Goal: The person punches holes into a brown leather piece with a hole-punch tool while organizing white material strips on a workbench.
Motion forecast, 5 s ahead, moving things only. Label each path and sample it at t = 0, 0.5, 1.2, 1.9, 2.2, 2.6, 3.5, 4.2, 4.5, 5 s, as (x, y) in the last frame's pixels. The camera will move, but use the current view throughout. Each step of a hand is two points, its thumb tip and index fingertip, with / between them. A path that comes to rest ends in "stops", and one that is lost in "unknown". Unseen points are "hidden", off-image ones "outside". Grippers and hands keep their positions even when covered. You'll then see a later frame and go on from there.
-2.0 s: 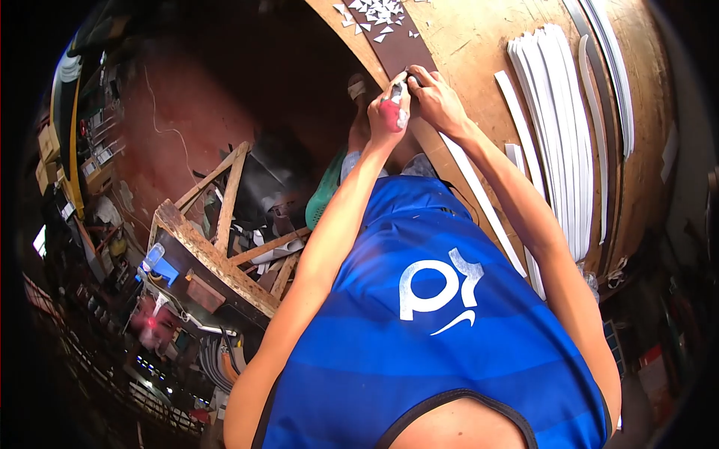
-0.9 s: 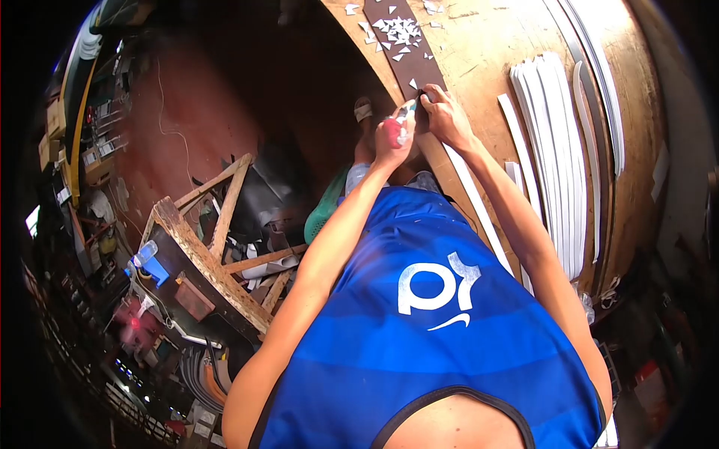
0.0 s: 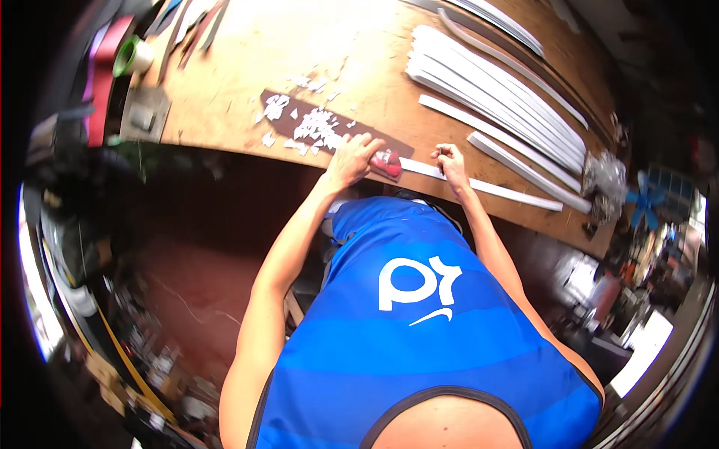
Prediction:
red-handled cutting knife: (384, 164) (396, 150) (406, 64) (417, 48) (412, 49) (393, 65) (350, 179) (327, 150) (328, 145) (313, 160)
long white strip: (476, 185) (480, 185) (509, 141) (495, 120) (495, 120) (495, 120) hidden hidden hidden hidden
left hand: (368, 157)/(382, 144) (397, 163)/(395, 156) (410, 78)/(407, 71) (416, 60)/(411, 54) (410, 59)/(400, 52) (406, 71)/(397, 69) (366, 177)/(368, 168) (343, 140)/(344, 129) (344, 137)/(344, 127) (323, 149)/(321, 136)
right hand: (436, 156)/(435, 147) (457, 175)/(451, 180) (579, 180)/(578, 183) (556, 179)/(555, 179) (549, 181)/(548, 182) (490, 153)/(494, 150) (395, 184)/(407, 142) (395, 184)/(406, 142) (396, 183)/(406, 142) (453, 151)/(456, 144)

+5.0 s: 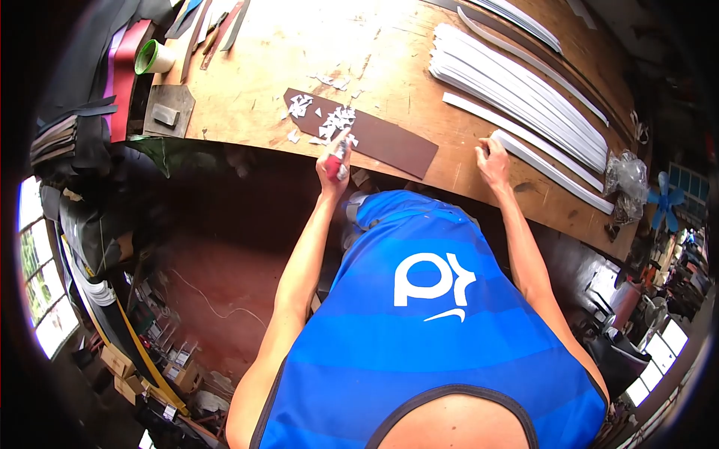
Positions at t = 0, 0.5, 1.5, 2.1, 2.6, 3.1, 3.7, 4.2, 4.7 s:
red-handled cutting knife: (338, 156) (353, 168) (349, 166) (359, 165) (348, 169) (356, 169) (358, 171) (363, 173) (364, 175)
long white strip: (556, 171) (556, 173) (500, 176) (490, 170) (484, 172) stops
left hand: (348, 146)/(346, 133) (363, 165)/(363, 146) (363, 157)/(360, 144) (371, 158)/(368, 143) (362, 162)/(360, 150) (366, 162)/(365, 148) (370, 162)/(368, 148) (372, 165)/(369, 150) (375, 166)/(372, 148)
right hand: (476, 149)/(480, 142) (500, 145)/(502, 141) (415, 155)/(417, 147) (400, 146)/(402, 139) (391, 155)/(393, 145) (393, 154)/(386, 139) (393, 156)/(391, 149) stops

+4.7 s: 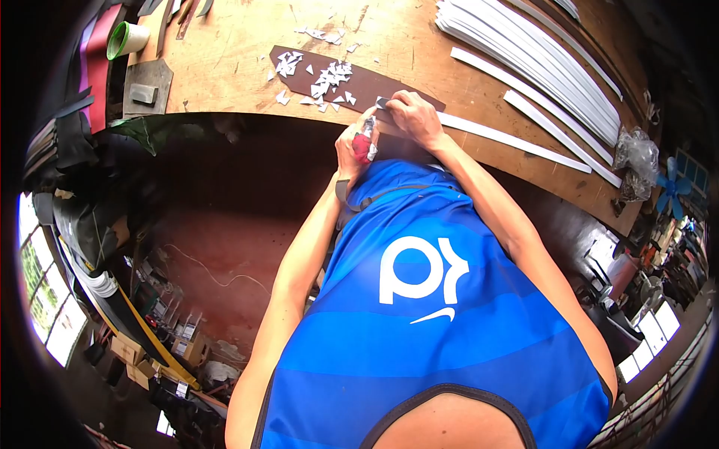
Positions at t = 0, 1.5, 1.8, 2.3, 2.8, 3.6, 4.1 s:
red-handled cutting knife: (364, 137) (367, 142) (366, 142) (361, 139) (366, 138) (353, 133) (342, 122)
left hand: (376, 126)/(372, 107) (380, 131)/(376, 109) (379, 130)/(376, 110) (373, 125)/(369, 109) (378, 128)/(373, 107) (366, 126)/(371, 105) (359, 118)/(369, 106)
right hand: (393, 111)/(389, 106) (405, 118)/(396, 106) (399, 117)/(395, 108) (388, 112)/(392, 108) stops

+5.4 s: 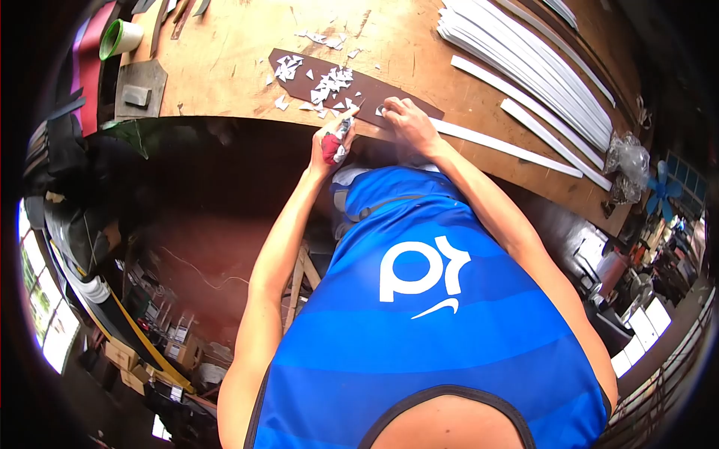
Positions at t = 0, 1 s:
red-handled cutting knife: (337, 138) (389, 149)
left hand: (353, 126)/(354, 110) (388, 131)/(376, 124)

